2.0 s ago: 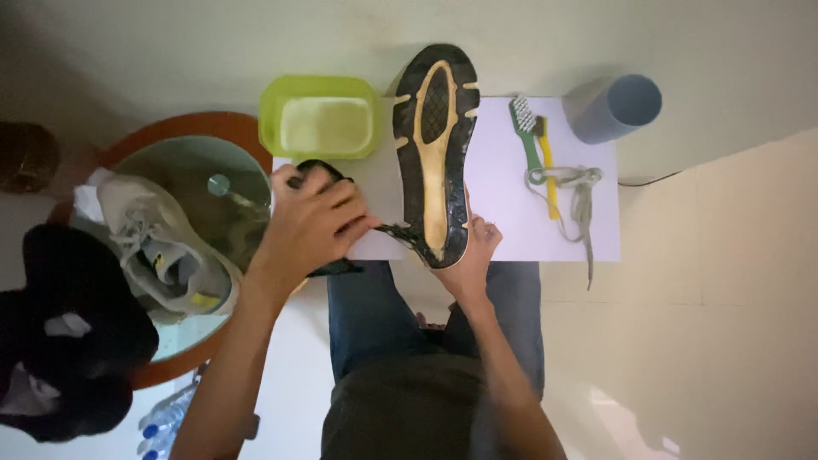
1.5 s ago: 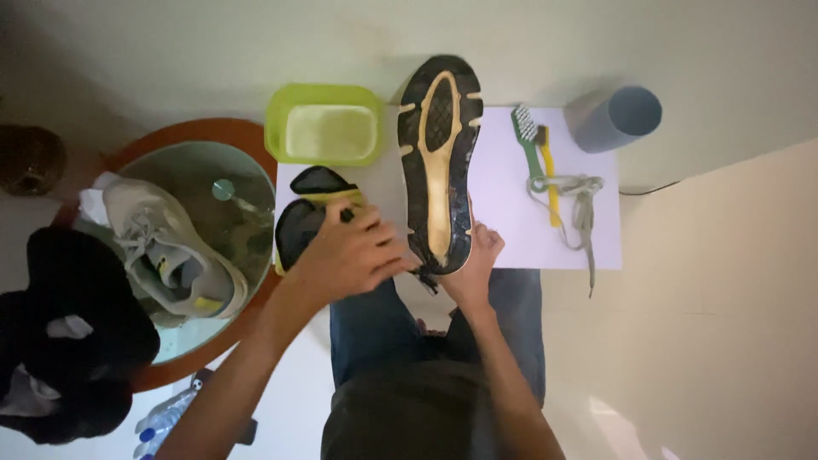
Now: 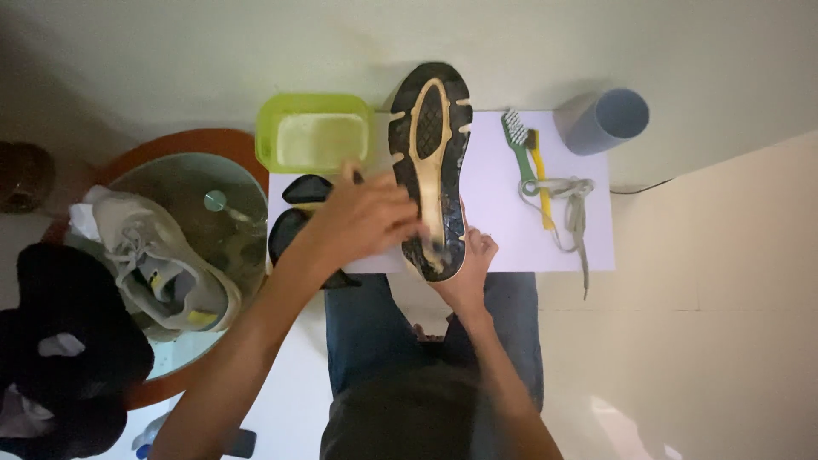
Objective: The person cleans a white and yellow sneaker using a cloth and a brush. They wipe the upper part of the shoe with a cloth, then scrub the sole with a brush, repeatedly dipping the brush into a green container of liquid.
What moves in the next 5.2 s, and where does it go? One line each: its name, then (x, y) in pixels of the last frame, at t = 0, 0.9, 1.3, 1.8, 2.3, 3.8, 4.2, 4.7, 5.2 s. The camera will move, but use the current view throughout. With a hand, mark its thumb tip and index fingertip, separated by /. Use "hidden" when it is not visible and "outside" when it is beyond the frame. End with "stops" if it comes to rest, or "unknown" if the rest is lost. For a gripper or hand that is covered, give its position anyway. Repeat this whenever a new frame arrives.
black toothbrush: (409, 230) (407, 177) (407, 200) (408, 188) (401, 206) (427, 207) (421, 191) (391, 127) (402, 146)
left hand: (429, 230)/(404, 226) (416, 175)/(389, 184) (417, 196)/(381, 203) (420, 183)/(381, 192) (416, 199)/(375, 208) (443, 197)/(416, 205) (430, 180)/(420, 184) (399, 111)/(359, 123) (417, 120)/(398, 134)
right hand: (427, 259)/(444, 238) (423, 261)/(446, 235) (421, 255)/(441, 236) (426, 259)/(445, 237) (424, 258)/(442, 232) (424, 246)/(462, 198) (416, 255)/(459, 202) (422, 252)/(463, 200) (420, 262)/(450, 214)

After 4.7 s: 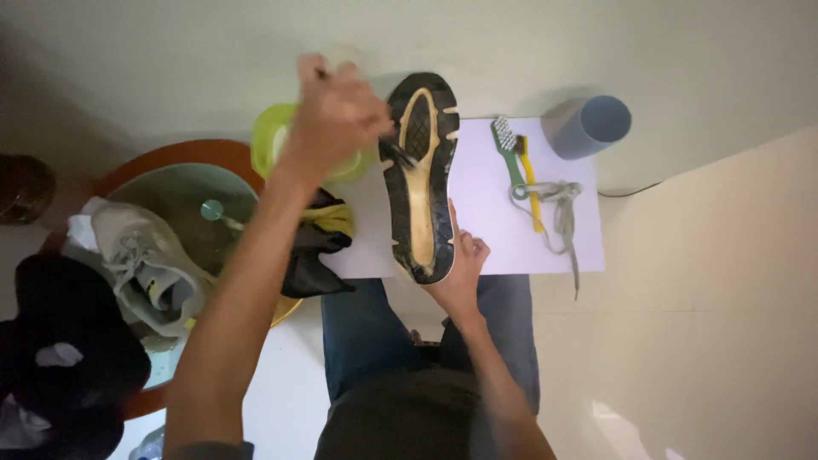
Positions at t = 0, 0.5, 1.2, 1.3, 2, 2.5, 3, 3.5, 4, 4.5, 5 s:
black toothbrush: (380, 135) (391, 153) (413, 200) (398, 165) (405, 211) (409, 246) (396, 180) (405, 230) (389, 156) (402, 204) (399, 203)
left hand: (386, 119)/(348, 132) (405, 127)/(386, 142) (432, 171)/(408, 194) (405, 135)/(388, 153) (417, 190)/(401, 204) (431, 201)/(405, 200) (405, 184)/(385, 171) (429, 213)/(401, 202) (390, 134)/(381, 156) (414, 182)/(408, 190) (408, 178)/(392, 195)
right hand: (414, 256)/(452, 204) (412, 266)/(440, 218) (422, 270)/(437, 239) (417, 270)/(436, 240) (412, 263)/(441, 217) (420, 265)/(438, 222) (424, 271)/(443, 218) (412, 257)/(451, 203) (416, 265)/(440, 225) (421, 271)/(436, 233) (421, 266)/(439, 242)

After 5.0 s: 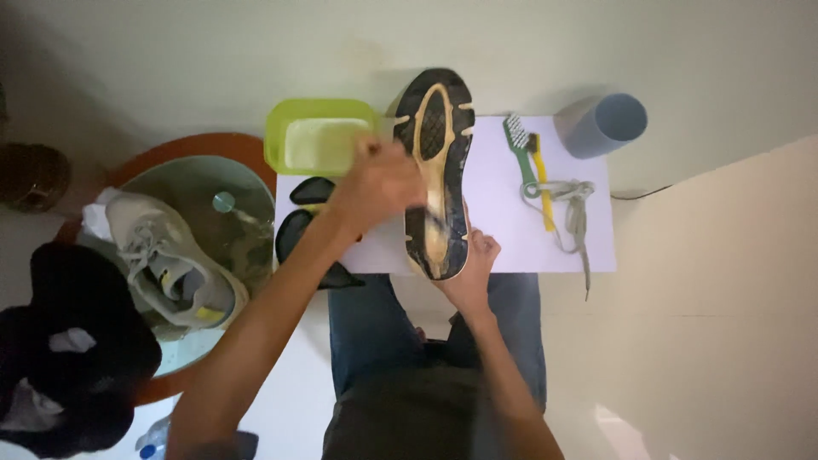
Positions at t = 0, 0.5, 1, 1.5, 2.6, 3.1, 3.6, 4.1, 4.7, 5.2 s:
black toothbrush: (412, 199) (415, 217) (378, 175) (320, 142) (398, 158) (401, 167) (410, 209) (415, 200) (402, 166) (393, 160)
left hand: (421, 175)/(405, 191) (436, 190)/(405, 211) (374, 160)/(363, 170) (304, 139)/(302, 139) (400, 149)/(379, 161) (393, 166)/(397, 167) (408, 206)/(399, 210) (423, 198)/(415, 197) (419, 153)/(394, 145) (405, 162)/(381, 175)
right hand: (431, 264)/(450, 240) (433, 266)/(448, 245) (434, 270)/(450, 243) (429, 270)/(449, 248) (432, 271)/(447, 242) (429, 267)/(447, 235) (425, 258)/(461, 204) (424, 257)/(462, 203) (426, 264)/(445, 247) (429, 271)/(445, 248)

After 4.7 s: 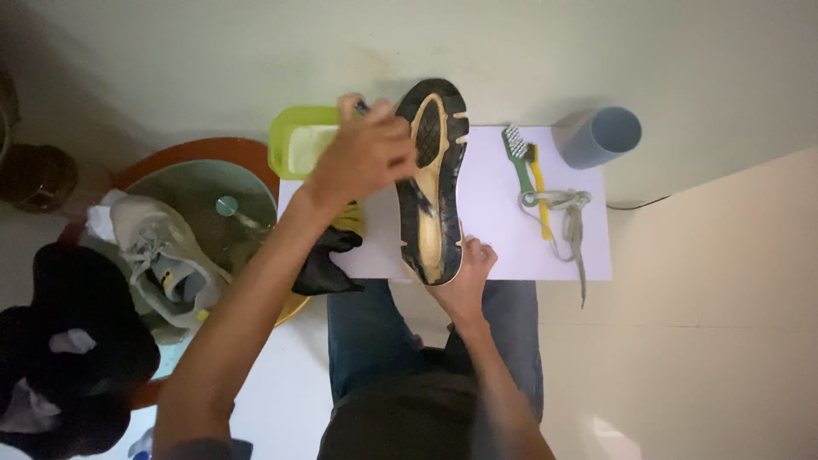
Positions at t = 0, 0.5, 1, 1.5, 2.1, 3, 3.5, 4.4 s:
black toothbrush: (404, 172) (395, 166) (395, 143) (411, 233) (405, 234) (413, 192) (412, 182) (413, 202)
left hand: (421, 160)/(397, 151) (407, 168)/(384, 181) (395, 105)/(376, 134) (419, 193)/(399, 207) (411, 211)/(393, 229) (421, 174)/(403, 189) (415, 167)/(398, 175) (404, 173)/(391, 201)
right hand: (426, 270)/(445, 253) (429, 276)/(445, 254) (417, 267)/(452, 225) (428, 271)/(445, 252) stops

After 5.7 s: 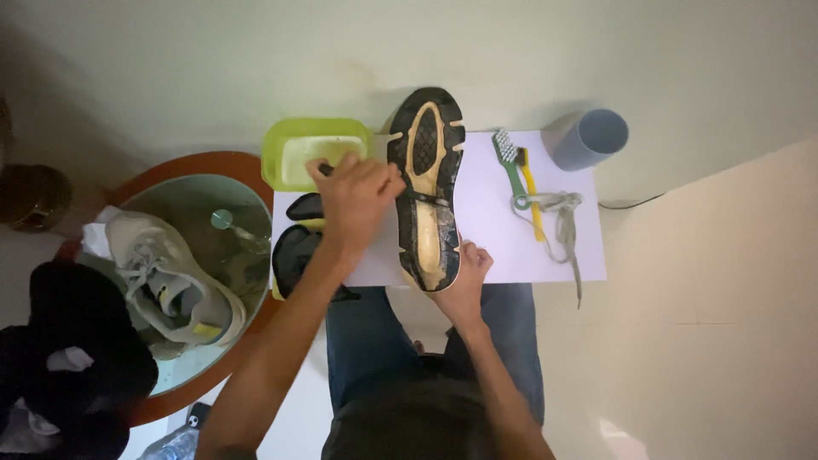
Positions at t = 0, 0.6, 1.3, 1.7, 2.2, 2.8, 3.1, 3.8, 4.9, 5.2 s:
black toothbrush: (400, 192) (413, 201) (415, 189) (425, 227) (417, 206) (436, 254) (433, 250) (409, 221) (405, 175) (403, 169)
left hand: (395, 164)/(383, 193) (412, 172)/(387, 202) (431, 179)/(410, 185) (440, 197)/(415, 219) (431, 198)/(410, 209) (442, 229)/(432, 246) (447, 219)/(420, 243) (410, 192)/(385, 224) (409, 157)/(391, 171) (401, 142)/(389, 181)
right hand: (424, 279)/(441, 259) (419, 278)/(441, 254) (428, 283)/(449, 240) (424, 279)/(444, 244) (423, 277)/(442, 239) (420, 270)/(441, 244) (421, 269)/(443, 241) (420, 277)/(447, 233) stops

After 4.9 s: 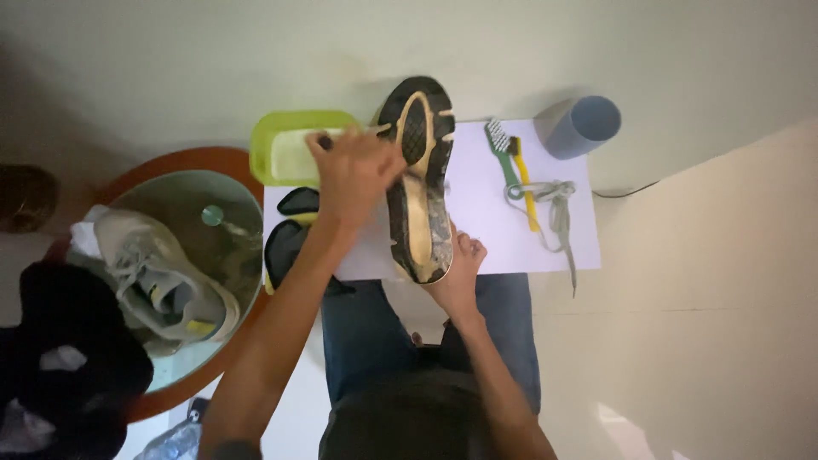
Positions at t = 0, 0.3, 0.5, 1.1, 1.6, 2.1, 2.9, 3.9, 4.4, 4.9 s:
black toothbrush: (395, 167) (392, 162) (405, 172) (391, 149) (390, 150) (401, 189) (388, 212) (405, 259) (389, 238) (415, 255)
left hand: (399, 148)/(381, 163) (390, 133)/(378, 174) (409, 142)/(392, 169) (390, 116)/(383, 146) (390, 123)/(377, 156) (416, 171)/(393, 181) (391, 185)/(375, 211) (406, 230)/(387, 256) (379, 214)/(370, 239) (407, 229)/(393, 255)
right hand: (414, 270)/(439, 227) (413, 268)/(441, 223) (416, 268)/(439, 232) (411, 267)/(439, 229) (417, 271)/(443, 222) (414, 268)/(438, 202) (419, 262)/(438, 201) (418, 264)/(432, 222) (419, 268)/(436, 203) (415, 266)/(441, 199)

